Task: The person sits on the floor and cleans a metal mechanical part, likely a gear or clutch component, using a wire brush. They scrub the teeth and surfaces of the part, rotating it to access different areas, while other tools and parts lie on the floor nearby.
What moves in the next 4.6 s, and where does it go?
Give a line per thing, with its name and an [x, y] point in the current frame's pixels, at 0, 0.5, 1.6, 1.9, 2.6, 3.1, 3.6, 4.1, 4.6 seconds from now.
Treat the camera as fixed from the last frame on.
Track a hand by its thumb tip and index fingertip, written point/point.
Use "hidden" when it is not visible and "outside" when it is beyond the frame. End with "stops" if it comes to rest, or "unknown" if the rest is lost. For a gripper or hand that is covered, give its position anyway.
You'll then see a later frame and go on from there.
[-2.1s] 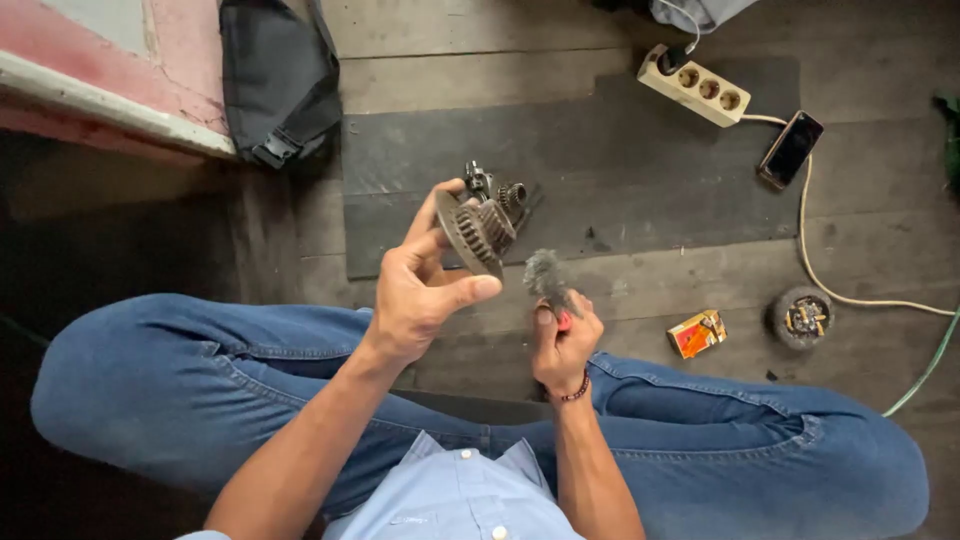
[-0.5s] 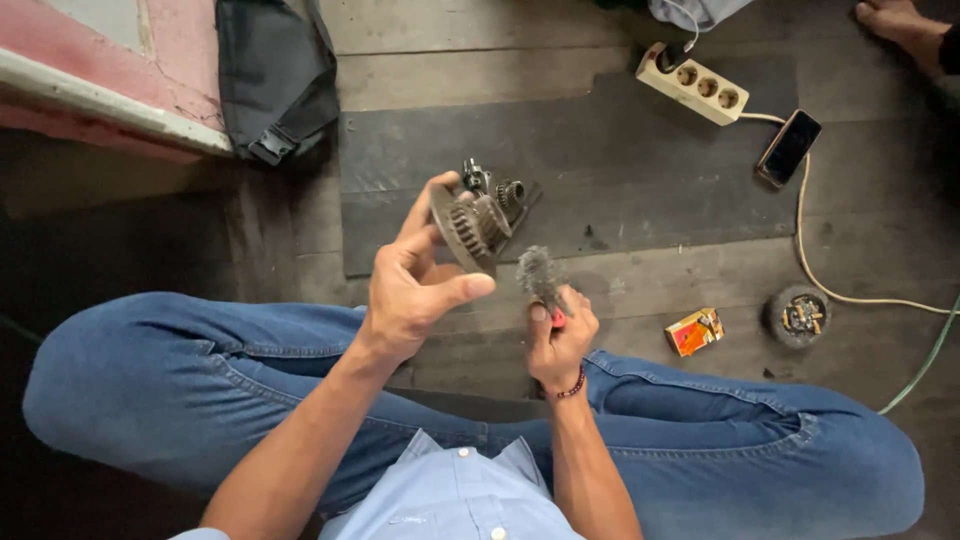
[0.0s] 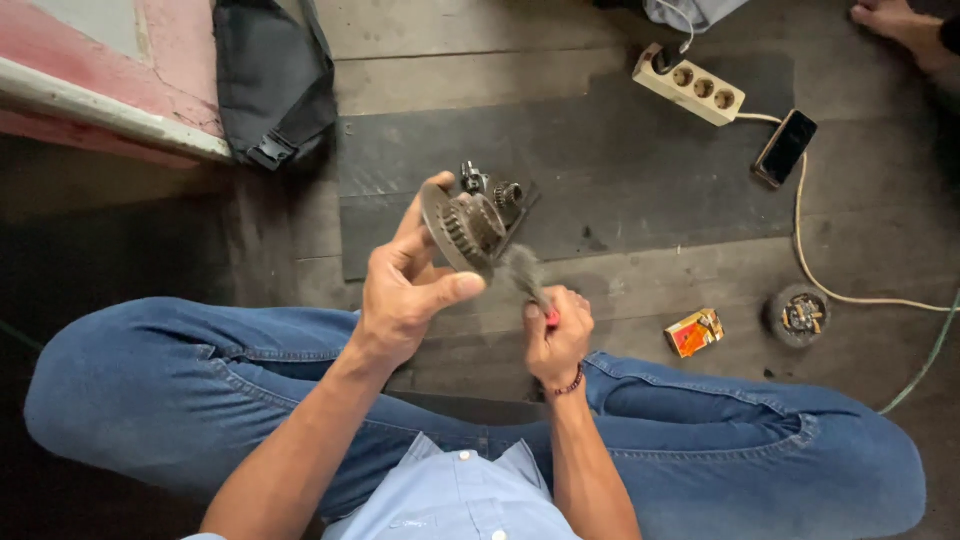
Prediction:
metal gear with round flange: [462, 228] [465, 230] [472, 236] [459, 229] [456, 223] [455, 227] [463, 226] [465, 235] [488, 270]
wire brush with red handle: [537, 293] [525, 296] [521, 292] [527, 285] [577, 238] [559, 200] stops
thin dark metal scraper blade: [519, 219] [519, 219] [519, 219] [519, 219] [519, 219] [519, 219] [518, 224] [571, 221] [539, 267]
left hand: [487, 287]/[481, 219] [493, 286]/[483, 222] [501, 291]/[491, 232] [485, 279]/[476, 215] [480, 272]/[471, 211] [423, 232]/[453, 202] [449, 239]/[466, 211] [479, 251]/[478, 236] [445, 231]/[493, 257]
right hand: [529, 305]/[531, 315] [528, 303]/[532, 322] [525, 303]/[532, 320] [516, 294]/[525, 312] [566, 259]/[557, 287] [538, 224]/[578, 205] [503, 242]/[523, 236] [599, 234]/[558, 251] [543, 266]/[537, 277]

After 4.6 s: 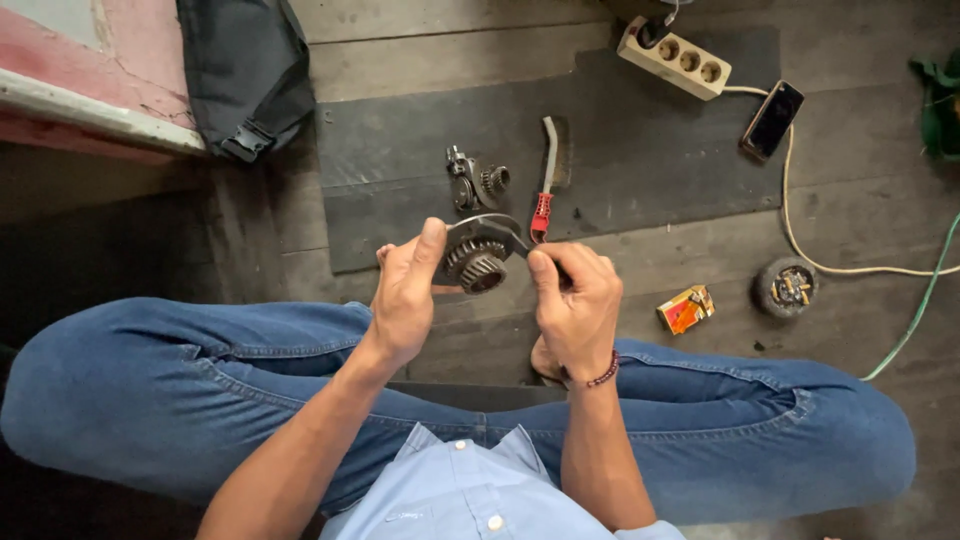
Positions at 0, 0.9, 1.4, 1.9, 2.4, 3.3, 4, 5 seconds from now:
left hand: [431, 218]/[482, 244] [456, 219]/[485, 256] [474, 231]/[495, 274] [444, 213]/[488, 244] [445, 219]/[495, 251] [449, 227]/[494, 238] [446, 233]/[471, 279] [465, 236]/[494, 250]

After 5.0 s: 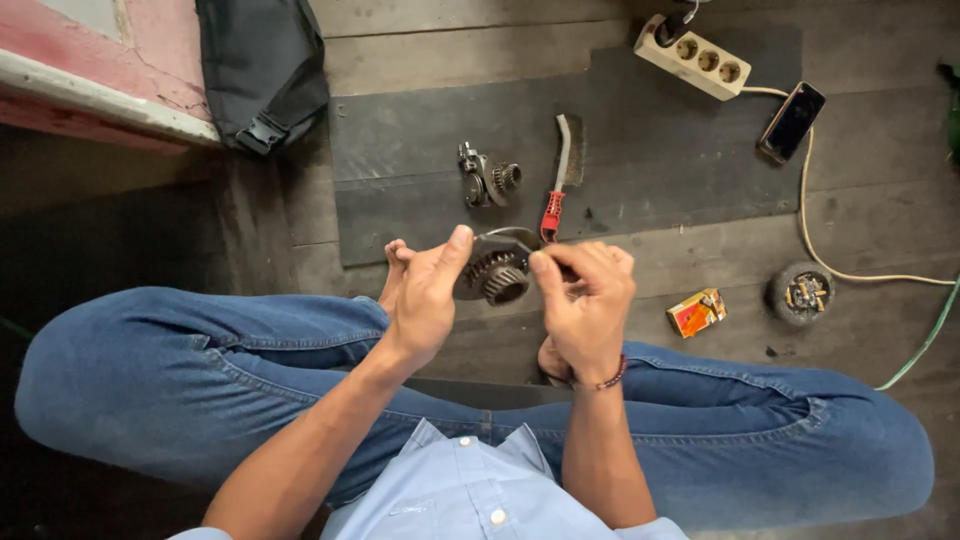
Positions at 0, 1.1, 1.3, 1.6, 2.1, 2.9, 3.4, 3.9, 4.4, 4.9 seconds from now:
metal gear with round flange: [498, 268] [480, 251] [497, 266] [497, 266] [482, 258] [499, 269] [487, 261] [504, 277] [488, 267] [505, 280]
thin dark metal scraper blade: [533, 255] [552, 234] [535, 251] [534, 252] [546, 241] [531, 251] [546, 244] [531, 256] [545, 242] [529, 260]
left hand: [474, 233]/[503, 248] [441, 224]/[476, 237] [465, 234]/[494, 253] [466, 232]/[493, 244] [451, 220]/[488, 227] [463, 235]/[492, 237] [454, 230]/[487, 226] [482, 250]/[512, 256] [462, 235]/[496, 234] [490, 252]/[505, 279]
right hand: [534, 251]/[535, 263] [565, 241]/[561, 252] [537, 250]/[538, 262] [534, 253]/[535, 265] [555, 244]/[554, 260] [529, 252]/[533, 265] [555, 245]/[549, 252] [534, 248]/[536, 259] [543, 238]/[551, 253] [514, 252]/[530, 265]

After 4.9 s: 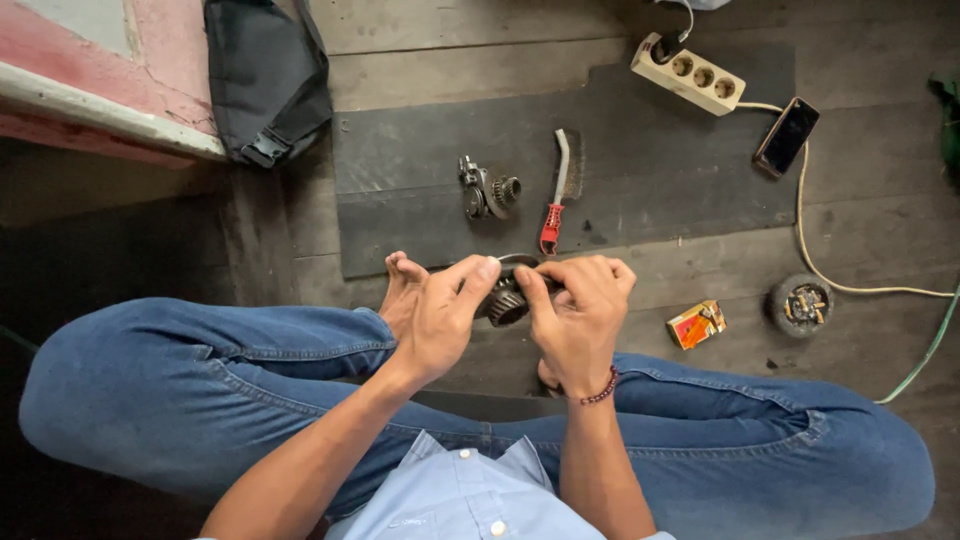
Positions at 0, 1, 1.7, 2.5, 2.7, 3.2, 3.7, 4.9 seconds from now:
left hand: [490, 265]/[506, 291] [489, 260]/[500, 306] [477, 255]/[506, 286] [481, 261]/[495, 304] [475, 259]/[491, 295] [491, 272]/[508, 298] [464, 254]/[499, 268] [533, 316]/[522, 277]
right hand: [514, 265]/[530, 278] [517, 269]/[533, 281] [531, 262]/[544, 273] [526, 269]/[543, 281] [541, 260]/[557, 272] [518, 272]/[535, 284] [534, 261]/[549, 273] [522, 269]/[535, 285]

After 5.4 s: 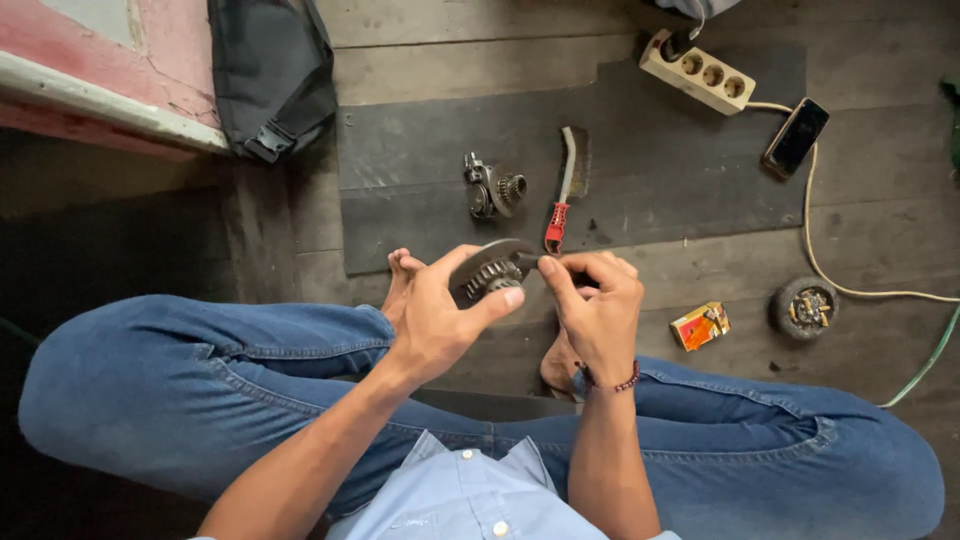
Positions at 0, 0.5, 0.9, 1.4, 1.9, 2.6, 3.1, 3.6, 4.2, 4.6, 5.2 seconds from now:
metal gear with round flange: [492, 274] [506, 300] [492, 299] [498, 301] [487, 287] [486, 279] [464, 252] [481, 250] [488, 249] [486, 250] [466, 238]
thin dark metal scraper blade: [546, 261] [533, 279] [529, 295] [516, 297] [532, 265] [533, 261] [518, 266] [496, 296] [483, 294] [484, 291] [502, 284]
left hand: [533, 299]/[518, 271] [502, 274]/[521, 286] [497, 269]/[503, 299] [490, 268]/[508, 286] [475, 251]/[512, 258] [455, 245]/[498, 249] [411, 222]/[464, 216] [432, 235]/[465, 212] [441, 239]/[471, 211] [437, 235]/[469, 213] [411, 223]/[452, 202]
right hand: [543, 263]/[552, 277] [530, 274]/[540, 291] [532, 292]/[542, 298] [515, 294]/[530, 307] [530, 264]/[544, 274] [529, 259]/[542, 271] [514, 269]/[529, 279] [474, 286]/[493, 297] [470, 289]/[490, 301] [469, 291]/[504, 303] [482, 287]/[514, 291]

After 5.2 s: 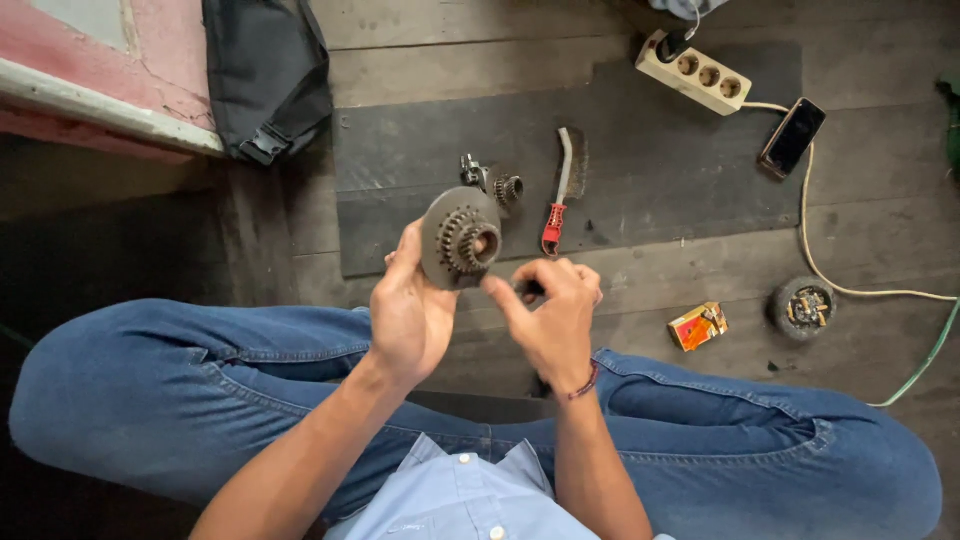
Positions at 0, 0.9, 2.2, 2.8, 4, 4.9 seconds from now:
metal gear with round flange: [462, 240] [474, 245] [468, 246] [461, 247] [497, 298] [495, 294]
thin dark metal scraper blade: [499, 285] [491, 290] [508, 285] [541, 269] [528, 280] [533, 280]
left hand: [407, 226]/[448, 203] [422, 234]/[457, 210] [420, 231]/[454, 207] [411, 227]/[446, 208] [531, 322]/[519, 271] [534, 325]/[520, 274]
right hand: [479, 288]/[511, 292] [468, 293]/[503, 295] [482, 289]/[516, 291] [523, 265]/[551, 278] [518, 275]/[529, 282] [520, 277]/[535, 290]

